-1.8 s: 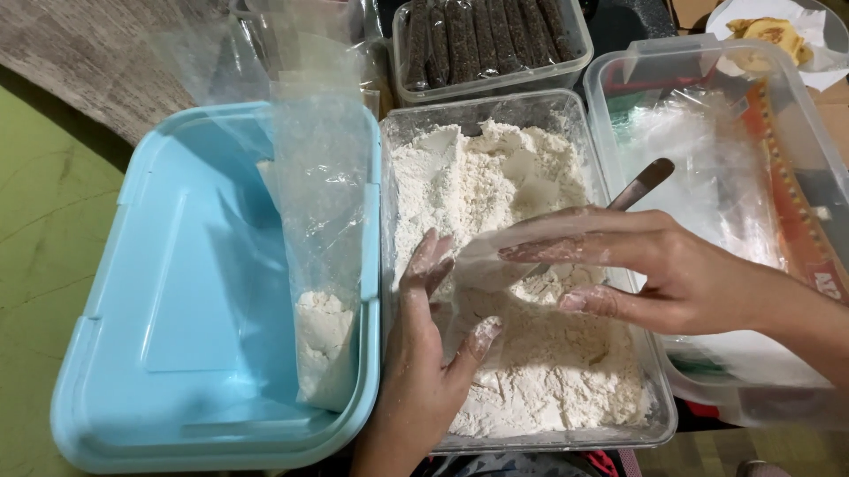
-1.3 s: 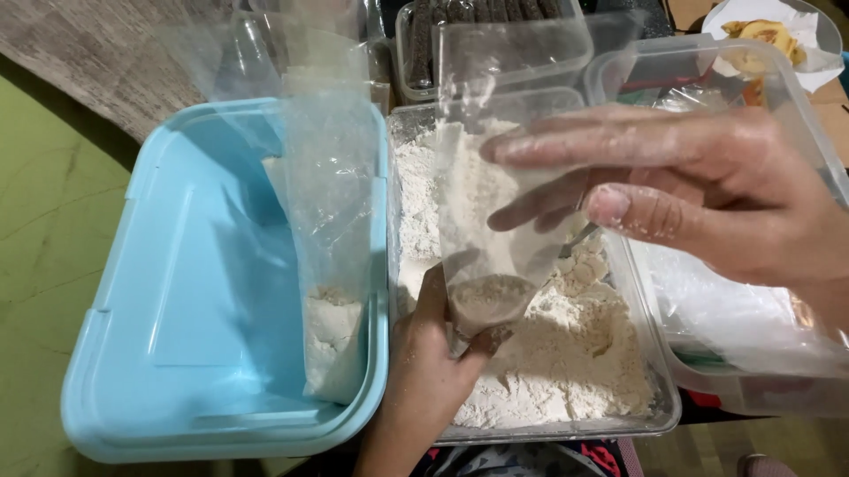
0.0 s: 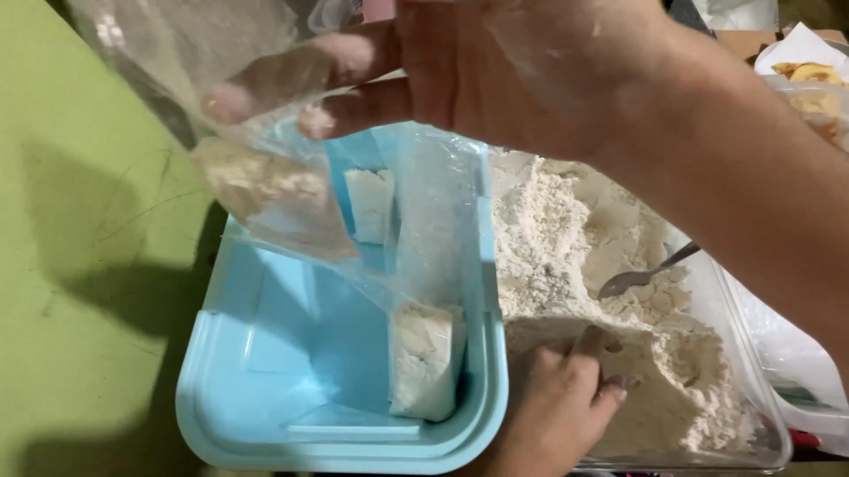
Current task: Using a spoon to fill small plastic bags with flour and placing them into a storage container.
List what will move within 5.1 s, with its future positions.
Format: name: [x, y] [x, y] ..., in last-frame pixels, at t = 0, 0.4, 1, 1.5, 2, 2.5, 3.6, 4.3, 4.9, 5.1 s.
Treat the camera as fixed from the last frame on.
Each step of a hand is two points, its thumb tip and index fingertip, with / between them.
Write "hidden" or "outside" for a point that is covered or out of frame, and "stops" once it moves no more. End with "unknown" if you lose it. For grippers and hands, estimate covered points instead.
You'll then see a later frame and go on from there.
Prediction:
small plastic bag of flour: [265, 186] [183, 160] [371, 191] [335, 193] stops
small plastic bag of flour: [426, 344] [426, 344] [426, 344] [426, 344] [394, 353] [313, 228] [378, 232] [342, 225] [355, 232] [350, 241]
left hand: [627, 384]/[615, 353] [644, 388]/[621, 356] [638, 391]/[619, 356] [640, 389]/[614, 359] [631, 382]/[610, 352] [644, 382]/[621, 354] [629, 384]/[615, 356] [645, 377]/[617, 347] [644, 377]/[612, 352] [638, 386]/[610, 365]
right hand: outside/[369, 15] [201, 29]/[158, 39] [372, 133]/[396, 151] [406, 191]/[416, 182] [372, 288]/[395, 308] [296, 180]/[310, 199] [404, 120]/[395, 139] [312, 109]/[316, 95] [311, 102]/[315, 96] [345, 113]/[347, 77]

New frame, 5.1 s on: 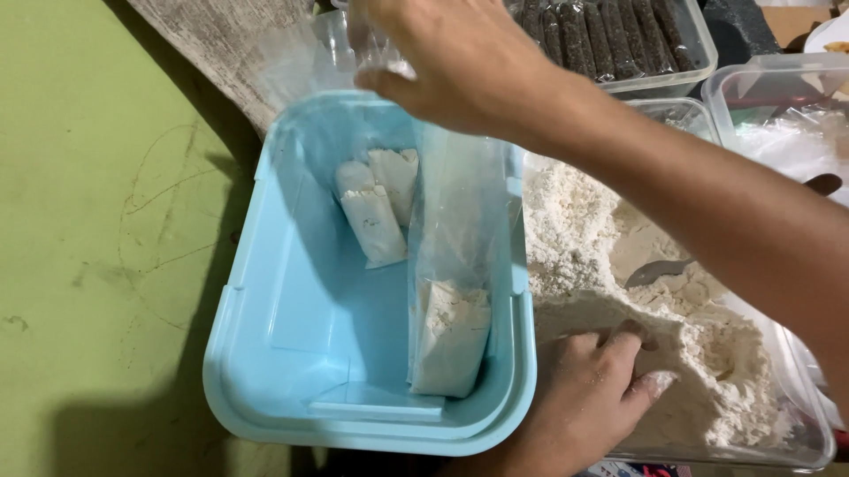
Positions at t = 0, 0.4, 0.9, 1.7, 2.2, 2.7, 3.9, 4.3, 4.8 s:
small plastic bag of flour: [373, 220] [373, 220] [373, 220] [373, 220] [373, 220] [373, 220] [342, 230] [336, 221] [347, 256]
small plastic bag of flour: [450, 325] [450, 325] [321, 244] [402, 216] [400, 224] [398, 226] [385, 230] [382, 209] [389, 242]
left hand: [665, 382]/[635, 359] [669, 379]/[643, 347] [646, 375]/[644, 338] [614, 346]/[610, 331] [585, 333]/[598, 241] [330, 166]/[307, 197] [323, 168]/[317, 150] [306, 130]/[308, 152] [323, 140]/[243, 79]
right hand: [366, 92]/[369, 54] [469, 252]/[464, 230] [286, 195]/[294, 187] [416, 128]/[411, 119] [426, 150]/[423, 141] [422, 148]/[418, 129] [391, 161]/[380, 154] [382, 106]/[380, 95] [404, 83]/[404, 45]

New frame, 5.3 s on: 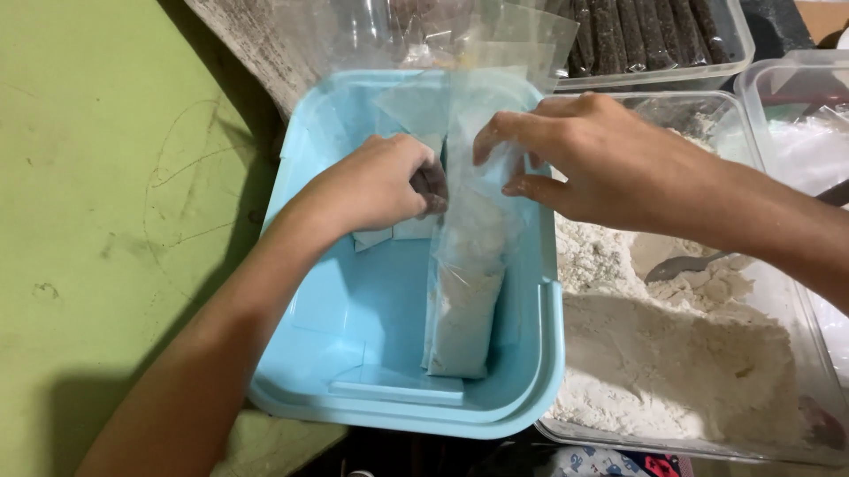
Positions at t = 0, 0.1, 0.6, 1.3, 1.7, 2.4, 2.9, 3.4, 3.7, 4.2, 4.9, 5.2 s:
small plastic bag of flour: [371, 237] [371, 237] [371, 237] [355, 216] [363, 210] [361, 197] [367, 187] [365, 177] stops
small plastic bag of flour: [463, 311] [463, 311] [463, 311] [402, 202] [416, 203] [410, 197] [418, 179] [420, 196] hidden hidden hidden hidden
small plastic bag of flour: hidden hidden hidden [469, 308] [469, 308] [469, 308] [469, 308] [469, 308] [423, 274] [422, 221] [420, 233] [420, 238]
left hand: [433, 206]/[439, 210] [443, 206]/[446, 197] [420, 228]/[409, 234] [295, 128]/[304, 131] [318, 103]/[320, 106] [357, 253]/[363, 262] [372, 248]/[382, 240] [381, 246]/[396, 244] [391, 297]/[397, 252] [397, 243]/[409, 247] [391, 265]/[429, 246] [387, 253]/[388, 241]
right hand: [517, 187]/[480, 157] [516, 193]/[473, 148] [526, 165]/[502, 116] [393, 81]/[389, 82] [421, 61]/outside [417, 269]/[432, 261] [405, 261]/[440, 253] [484, 216]/[484, 228] [414, 201]/[398, 224] [427, 125]/[405, 142] [481, 209]/[438, 209] [482, 221]/[472, 228]

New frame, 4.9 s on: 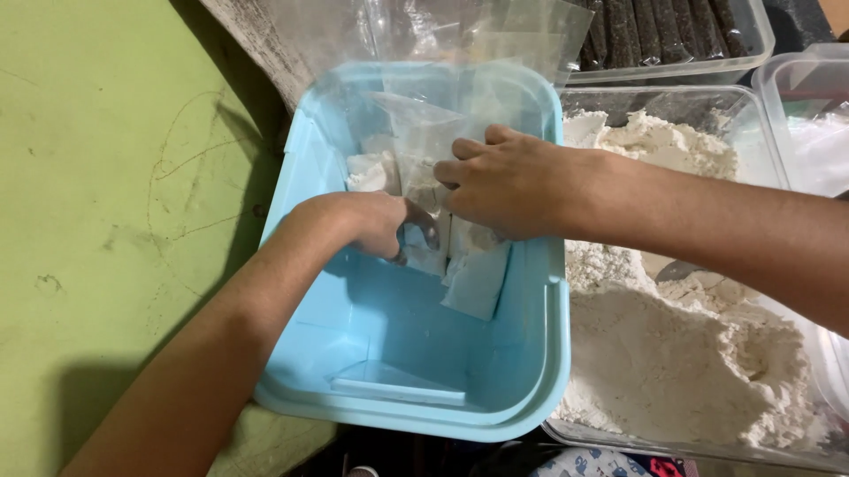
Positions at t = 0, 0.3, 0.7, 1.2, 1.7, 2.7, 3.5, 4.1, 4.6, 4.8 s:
small plastic bag of flour: [424, 228] [425, 233] [380, 212] [378, 210] [373, 201] [377, 191] hidden hidden [374, 195] [374, 191]
small plastic bag of flour: [475, 272] [475, 273] [432, 268] [427, 232] [423, 253] [426, 219] [420, 237] [420, 237] [426, 209] [425, 205]
small plastic bag of flour: hidden hidden [471, 259] [471, 259] [471, 259] [471, 259] [471, 259] [471, 259] [481, 184] [484, 180]
left hand: [395, 260]/[434, 242] [391, 248]/[393, 237] [380, 204]/[395, 204] [321, 125]/[319, 147] [363, 234]/[376, 252] [391, 254]/[424, 251] [344, 285]/[374, 289] [380, 285]/[404, 256] [394, 287]/[379, 265] [395, 277]/[375, 271]
right hand: [487, 205]/[443, 204] [488, 216]/[477, 224] [429, 244]/[431, 251] [393, 137]/[389, 166] [430, 227]/[421, 239] [461, 234]/[453, 240] [389, 180]/[399, 194] [340, 177]/[354, 185] [464, 262]/[477, 260] [470, 245]/[478, 259]

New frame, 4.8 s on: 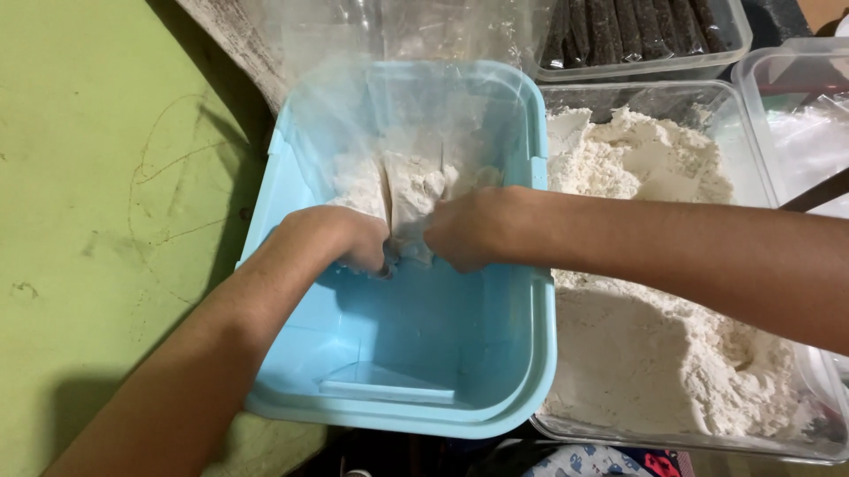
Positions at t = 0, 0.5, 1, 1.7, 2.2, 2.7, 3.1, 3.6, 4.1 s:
small plastic bag of flour: [361, 192] [363, 189] [364, 188] [363, 186] [383, 211] stops
small plastic bag of flour: [414, 205] [417, 206] [417, 205] [419, 197] [438, 199] stops
small plastic bag of flour: [471, 179] [472, 180] [473, 179] [476, 192] [478, 200] stops
left hand: [385, 278]/[365, 272] [397, 283]/[383, 260] [399, 277]/[385, 263] [404, 270]/[402, 273] [468, 256]/[466, 251] [646, 395]/[698, 280] [664, 346]/[669, 250] [652, 352]/[655, 265] [655, 354]/[652, 273]
right hand: [459, 245]/[468, 258] [464, 265]/[477, 261] [457, 272]/[450, 260] [440, 274]/[478, 258] [651, 271]/[598, 238] [712, 305]/[725, 286] [778, 248]/[708, 265] [844, 207]/outside [806, 241]/outside

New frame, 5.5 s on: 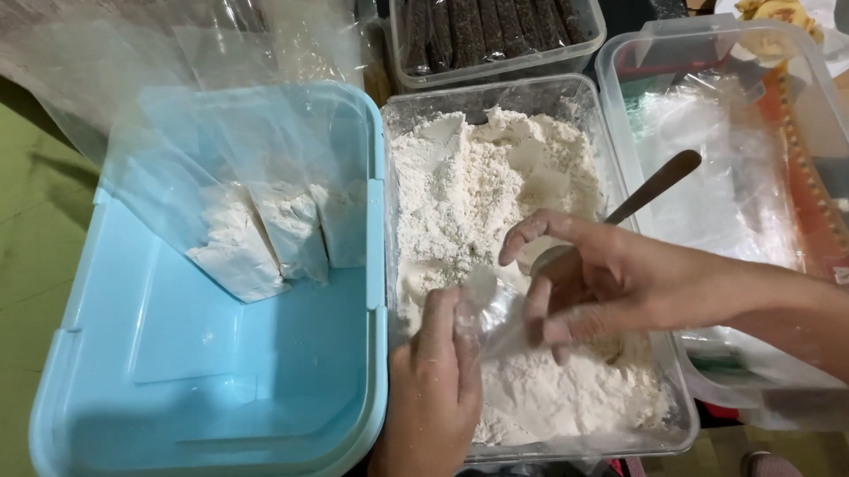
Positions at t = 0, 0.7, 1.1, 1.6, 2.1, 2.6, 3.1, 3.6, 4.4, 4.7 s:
empty clear plastic bag: [501, 315] [508, 304] [570, 351] [544, 367] [525, 340] [525, 355] [531, 377] [533, 378] [515, 359] [519, 359]
left hand: [462, 336]/[473, 301] [466, 318]/[454, 275] [472, 357]/[489, 306] [567, 385]/[542, 286] [472, 332]/[451, 249] [502, 340]/[450, 239] [512, 348]/[496, 358] [520, 355]/[509, 353] [505, 352]/[485, 362] [500, 342]/[485, 352]
right hand: [552, 335]/[510, 274] [570, 312]/[527, 218] [620, 364]/[634, 394] [575, 320]/[510, 301] [550, 281]/[557, 265] [539, 315]/[531, 312] [525, 337]/[550, 320] [532, 345]/[515, 308] [529, 334]/[531, 317] [530, 325]/[538, 302]

